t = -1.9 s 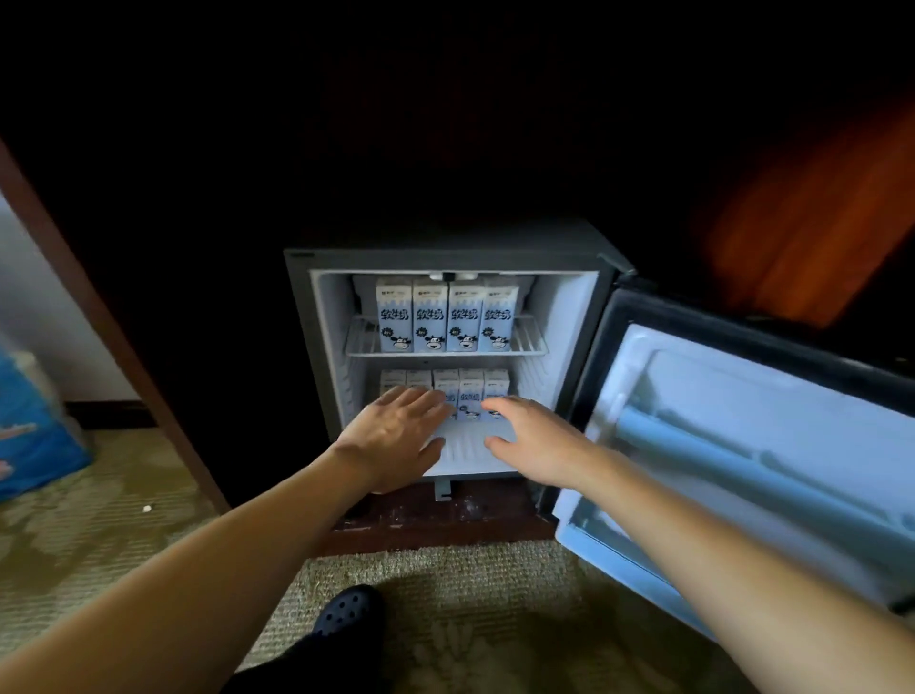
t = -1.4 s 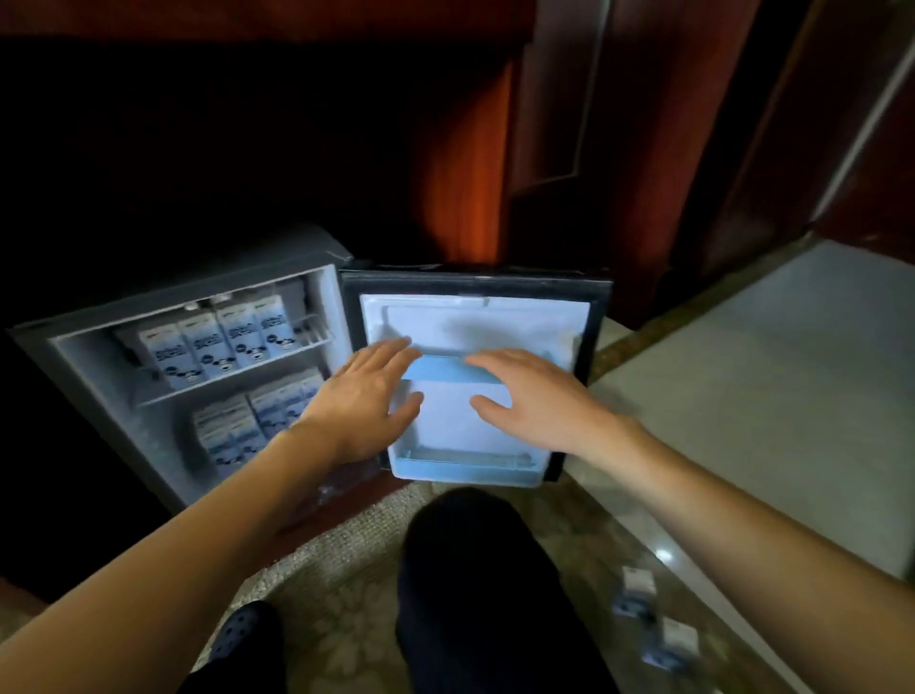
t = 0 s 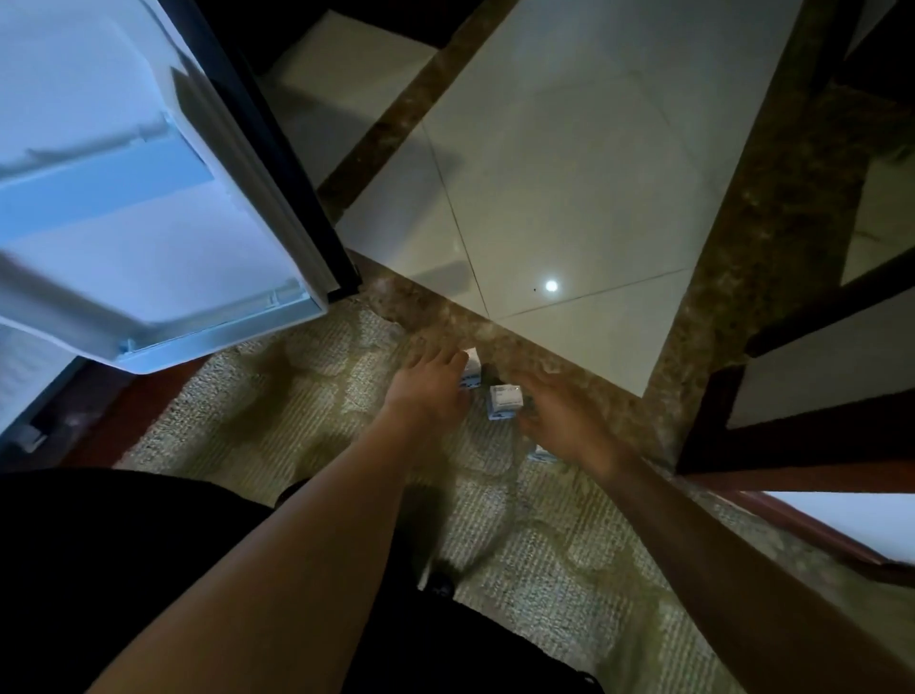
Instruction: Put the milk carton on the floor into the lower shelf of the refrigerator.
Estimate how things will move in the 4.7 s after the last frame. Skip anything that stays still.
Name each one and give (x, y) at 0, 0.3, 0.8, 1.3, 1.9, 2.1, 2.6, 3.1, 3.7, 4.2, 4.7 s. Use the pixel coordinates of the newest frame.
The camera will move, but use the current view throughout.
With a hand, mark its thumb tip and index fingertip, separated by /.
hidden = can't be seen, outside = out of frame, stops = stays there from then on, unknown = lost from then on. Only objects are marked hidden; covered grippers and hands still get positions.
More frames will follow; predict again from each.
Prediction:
blue and white milk carton: (469, 368) (469, 368) (475, 377) (426, 388) (246, 334) (108, 352) outside outside outside outside outside
blue and white milk carton: (503, 401) (503, 401) (504, 401) (482, 382) (297, 305) (159, 321) outside outside outside outside outside
left hand: (466, 386)/(464, 348) (455, 378)/(456, 340) (458, 385)/(460, 361) (413, 391)/(405, 378) (227, 344)/(215, 300) (68, 364)/(47, 300) outside outside outside outside outside
right hand: (518, 418)/(513, 389) (515, 423)/(509, 385) (512, 409)/(507, 391) (478, 394)/(477, 366) (289, 322)/(269, 280) (151, 340)/(115, 305) outside outside outside outside outside

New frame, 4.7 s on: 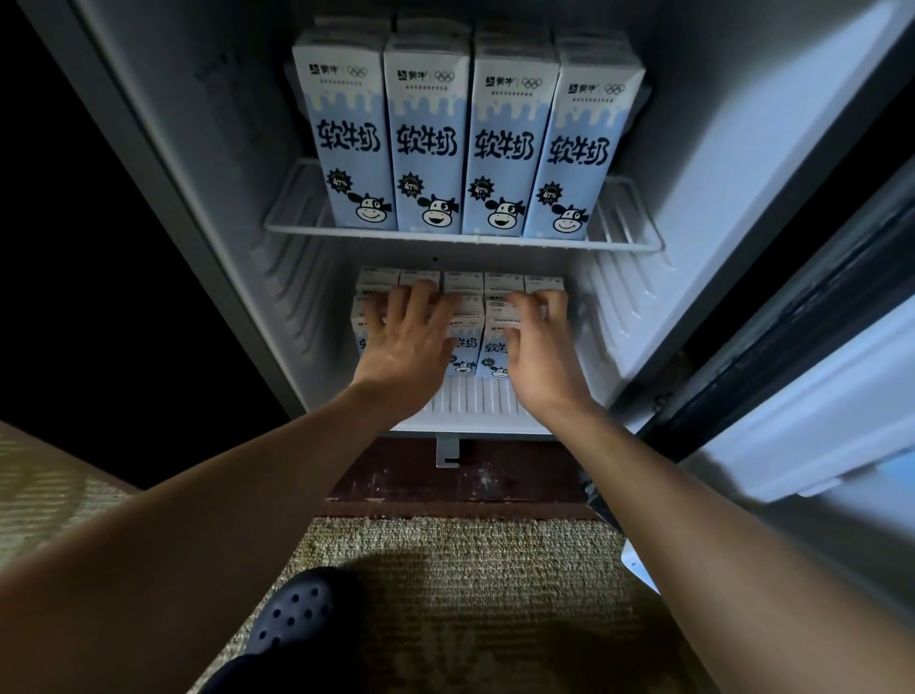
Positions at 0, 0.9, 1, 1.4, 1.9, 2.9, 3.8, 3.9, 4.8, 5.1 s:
blue and white milk carton: outside outside outside outside outside outside hidden hidden (805, 643) (589, 436)
left hand: (450, 334)/(454, 291) (508, 424)/(521, 290) (581, 500)/(606, 318) unknown
right hand: (514, 333)/(510, 299) (563, 436)/(553, 322) (663, 495)/(644, 348) unknown

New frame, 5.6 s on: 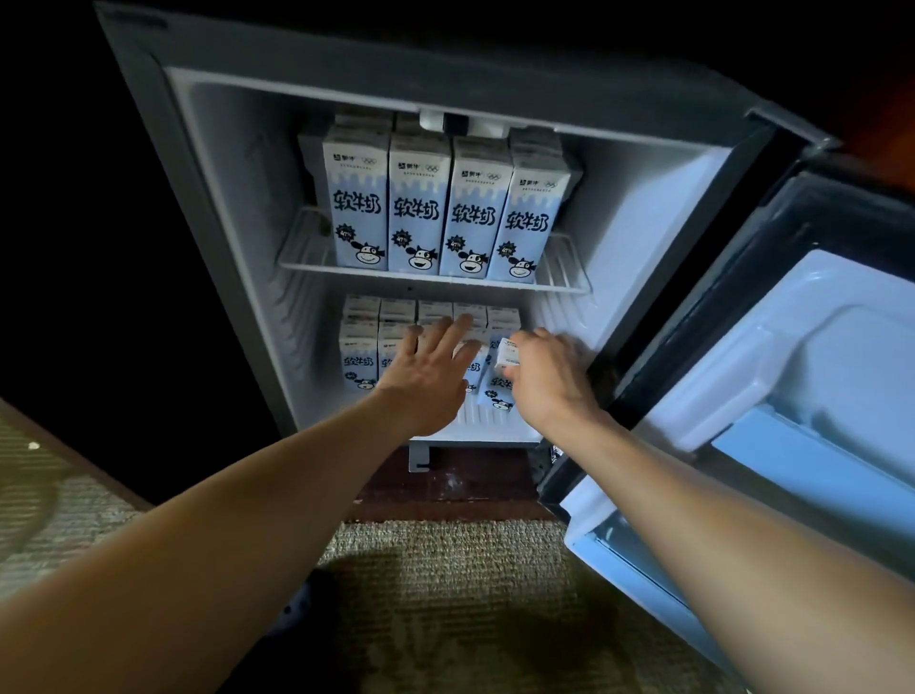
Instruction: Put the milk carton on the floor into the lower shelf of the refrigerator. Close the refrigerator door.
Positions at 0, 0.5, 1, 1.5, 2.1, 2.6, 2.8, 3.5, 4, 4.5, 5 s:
mini refrigerator door: (801, 458) (801, 458) (801, 458) (801, 458) (801, 458) (801, 458) (801, 458) (748, 526) (670, 618) (505, 524) (470, 417)
left hand: (465, 376)/(476, 332) (461, 374)/(463, 326) (454, 380)/(467, 326) (449, 402)/(471, 343) (588, 452)/(636, 322) outside outside outside unknown
right hand: (516, 370)/(514, 340) (514, 352)/(505, 321) (516, 354)/(502, 324) (498, 362)/(506, 327) (678, 412)/(675, 303) outside outside unknown

